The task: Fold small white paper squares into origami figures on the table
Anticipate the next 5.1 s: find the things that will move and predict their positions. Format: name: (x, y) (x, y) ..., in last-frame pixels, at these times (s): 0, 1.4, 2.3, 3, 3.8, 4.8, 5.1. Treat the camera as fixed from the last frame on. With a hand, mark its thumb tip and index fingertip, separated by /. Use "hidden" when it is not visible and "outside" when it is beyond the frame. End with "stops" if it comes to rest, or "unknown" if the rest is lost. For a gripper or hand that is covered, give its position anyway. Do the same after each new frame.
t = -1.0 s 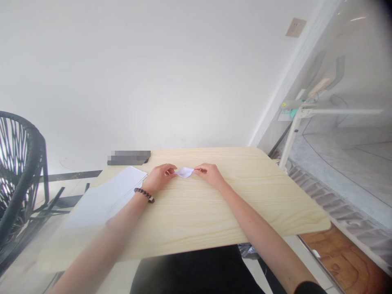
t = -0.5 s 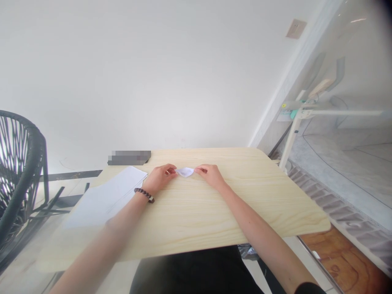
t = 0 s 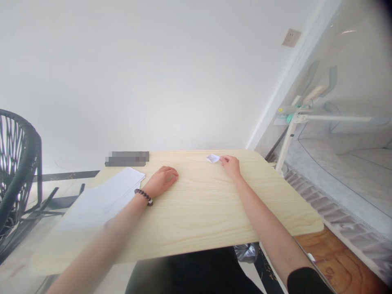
small white origami boat: (213, 158) (241, 155) stops
left hand: (177, 178)/(179, 177) (180, 180)/(184, 176) (154, 175)/(151, 168) (139, 174)/(137, 177) (139, 171)/(131, 170) (138, 173)/(132, 166) (138, 173)/(129, 170)
right hand: (222, 158)/(219, 159) (215, 165)/(212, 157) (183, 173)/(181, 170) stops

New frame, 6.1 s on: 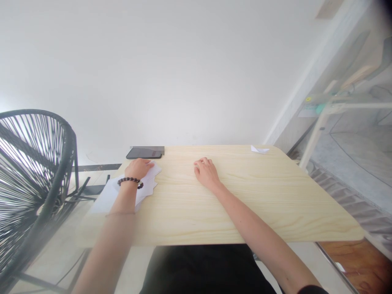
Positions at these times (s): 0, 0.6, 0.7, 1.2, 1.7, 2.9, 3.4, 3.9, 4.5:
small white paper sheet: (145, 176) (146, 173) (146, 173) (146, 175) (147, 175) (149, 169) (155, 167) (157, 167) (160, 169)
left hand: (153, 164)/(152, 163) (149, 156)/(146, 156) (150, 157)/(146, 157) (154, 166)/(149, 158) (151, 162)/(149, 161) (148, 151)/(149, 150) (157, 153)/(159, 151) (160, 154)/(162, 151) (162, 153)/(164, 151)

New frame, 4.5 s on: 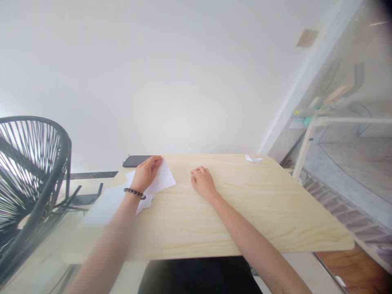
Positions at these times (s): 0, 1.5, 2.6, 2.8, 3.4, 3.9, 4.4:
small white paper sheet: (157, 178) (176, 175) (182, 177) (184, 174) (184, 177) stops
left hand: (161, 162)/(162, 160) (168, 168)/(172, 166) (174, 170)/(170, 155) (176, 171)/(174, 161) (179, 173)/(181, 171) stops

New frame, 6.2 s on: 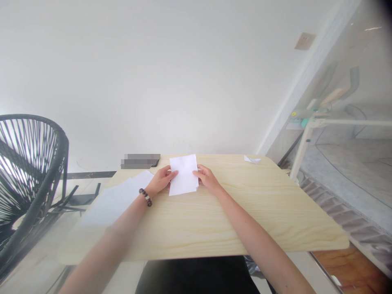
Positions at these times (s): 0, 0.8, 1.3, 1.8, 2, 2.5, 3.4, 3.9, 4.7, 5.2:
small white paper sheet: (184, 175) (195, 172) (191, 179) (190, 181) (191, 184) (191, 182) (189, 182) (190, 183) (187, 178) (187, 177)
left hand: (178, 173)/(179, 172) (181, 165)/(187, 171) (177, 164)/(193, 176) (178, 166)/(189, 174) (175, 164)/(190, 174) (186, 177)/(189, 171) (186, 176)/(189, 174) (187, 176)/(189, 175) (183, 171)/(185, 171) (182, 171)/(184, 169)
right hand: (194, 173)/(191, 170) (206, 172)/(203, 168) (205, 174)/(202, 171) (203, 175)/(197, 172) (204, 176)/(197, 174) (207, 171)/(200, 167) (201, 173)/(198, 172) (201, 174)/(201, 170) (203, 172)/(200, 179) (201, 177)/(198, 168)

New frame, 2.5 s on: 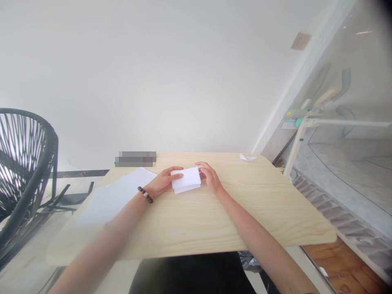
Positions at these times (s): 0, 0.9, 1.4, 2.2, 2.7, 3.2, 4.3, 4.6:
right hand: (203, 169)/(196, 166) (197, 172)/(194, 170) (197, 172)/(197, 168) (198, 170)/(196, 177) (197, 175)/(194, 167) (197, 171)/(193, 167) (194, 179)/(192, 173) (195, 178)/(192, 173)

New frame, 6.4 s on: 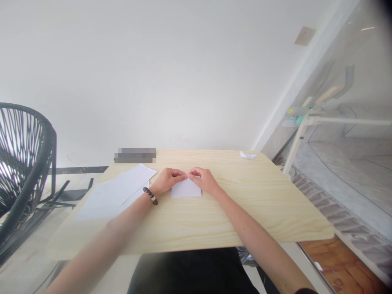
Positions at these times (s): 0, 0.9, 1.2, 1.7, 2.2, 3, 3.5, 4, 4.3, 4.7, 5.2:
left hand: (187, 177)/(187, 179) (187, 176)/(188, 179) (186, 176)/(186, 179) (186, 177)/(187, 179) (186, 177)/(187, 179) (186, 176)/(187, 179) (186, 177)/(187, 179) (185, 176)/(186, 180) (185, 175)/(186, 180) (182, 174)/(182, 182) (182, 173)/(179, 182)
right hand: (191, 176)/(189, 176) (196, 176)/(193, 177) (198, 176)/(192, 175) (191, 178)/(189, 181) (192, 177)/(189, 181) (192, 178)/(189, 181) (192, 178)/(189, 181) (192, 178)/(189, 181) (194, 177)/(191, 179) (197, 175)/(194, 178) (197, 174)/(194, 178)

